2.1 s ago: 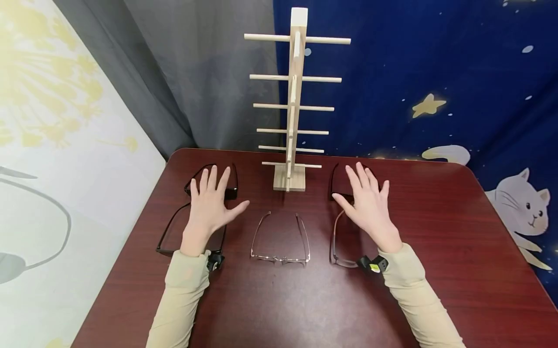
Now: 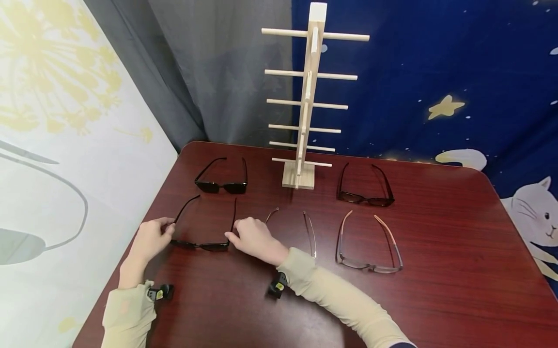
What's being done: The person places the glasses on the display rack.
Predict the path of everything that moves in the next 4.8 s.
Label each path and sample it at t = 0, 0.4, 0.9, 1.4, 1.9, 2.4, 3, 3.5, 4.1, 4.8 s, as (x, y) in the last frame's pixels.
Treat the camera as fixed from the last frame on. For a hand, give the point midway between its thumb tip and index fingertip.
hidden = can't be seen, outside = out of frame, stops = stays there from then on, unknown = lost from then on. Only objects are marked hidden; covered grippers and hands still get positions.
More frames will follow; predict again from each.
black sunglasses with rounded lenses: (198, 245) (198, 246) (200, 246) (205, 244) (228, 237) (257, 226) (280, 212) (293, 198) (297, 185) (297, 183)
left hand: (168, 223) (167, 225) (168, 227) (171, 222) (196, 215) (222, 204) (244, 193) (259, 181) (265, 170) (265, 168)
right hand: (228, 237) (227, 238) (230, 234) (233, 233) (256, 226) (283, 216) (307, 205) (318, 189) (320, 176) (320, 175)

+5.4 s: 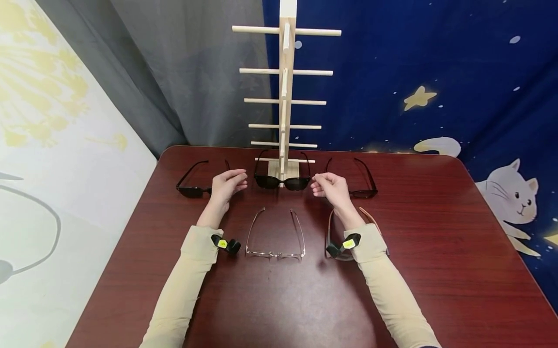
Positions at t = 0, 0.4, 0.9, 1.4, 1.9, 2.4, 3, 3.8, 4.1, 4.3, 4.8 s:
black sunglasses with angular lenses: (205, 190) (205, 190) (205, 190) (205, 190) (205, 190) (202, 190) (191, 192) (193, 196) (204, 197) (214, 197) (241, 194)
left hand: (240, 172) (219, 179) (189, 188) (167, 188) (167, 181) (170, 182) (156, 183) (153, 187) (163, 187) (173, 185) (201, 180)
right hand: (309, 177) (292, 185) (258, 197) (231, 195) (225, 185) (221, 182) (212, 181) (220, 183) (232, 184) (243, 184) (271, 184)

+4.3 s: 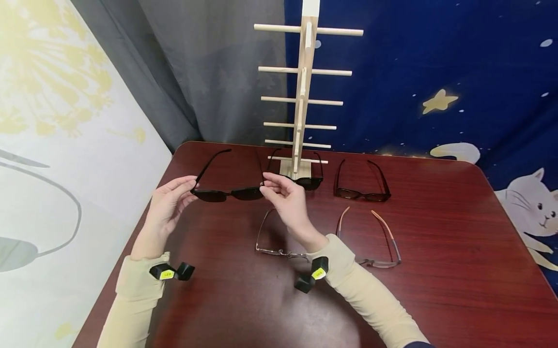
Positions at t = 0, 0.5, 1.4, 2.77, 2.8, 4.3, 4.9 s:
black sunglasses with angular lenses: (228, 193) (255, 192) (287, 183) (296, 167) stops
left hand: (189, 180) (216, 176) (249, 165) (263, 151) (263, 151) (249, 196) (254, 221)
right hand: (257, 181) (284, 183) (317, 176) (322, 161) (322, 161) (314, 212) (310, 230)

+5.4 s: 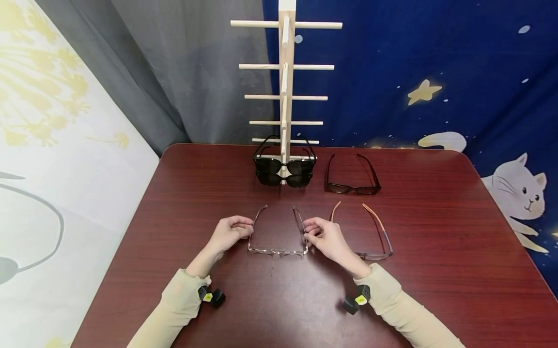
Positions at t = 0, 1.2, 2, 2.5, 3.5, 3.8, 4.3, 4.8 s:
thin metal-frame glasses: (277, 252) (278, 247) (280, 235) (283, 221) (283, 159) (284, 150) (284, 147) (283, 145)
left hand: (247, 228) (245, 225) (243, 212) (242, 196) (242, 137) (244, 129) stops
right hand: (299, 231) (302, 227) (307, 211) (314, 197) (314, 138) (312, 130) stops

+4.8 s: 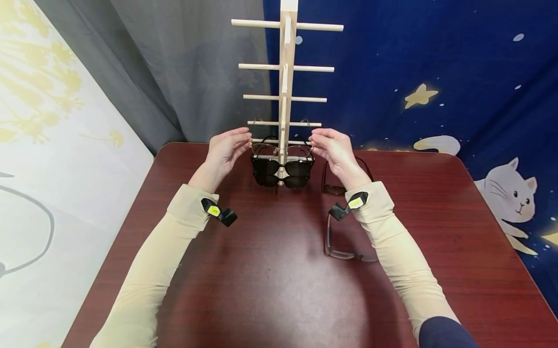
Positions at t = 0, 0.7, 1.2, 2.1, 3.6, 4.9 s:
left hand: (244, 131) (240, 133) (235, 146) (262, 189) (322, 234) (324, 233)
right hand: (307, 134) (309, 137) (317, 153) (338, 184) (377, 225) (377, 235)

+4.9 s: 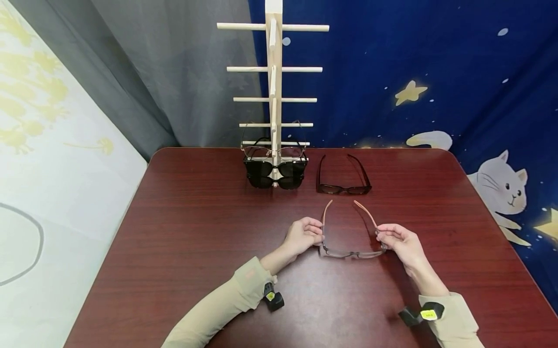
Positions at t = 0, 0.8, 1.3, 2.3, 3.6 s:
gray glasses with orange temples: (354, 253) (352, 233) (348, 213) (304, 166) (273, 124)
left hand: (319, 233) (311, 211) (305, 189) (252, 143) (228, 106)
right hand: (372, 233) (376, 208) (373, 187) (332, 133) (301, 105)

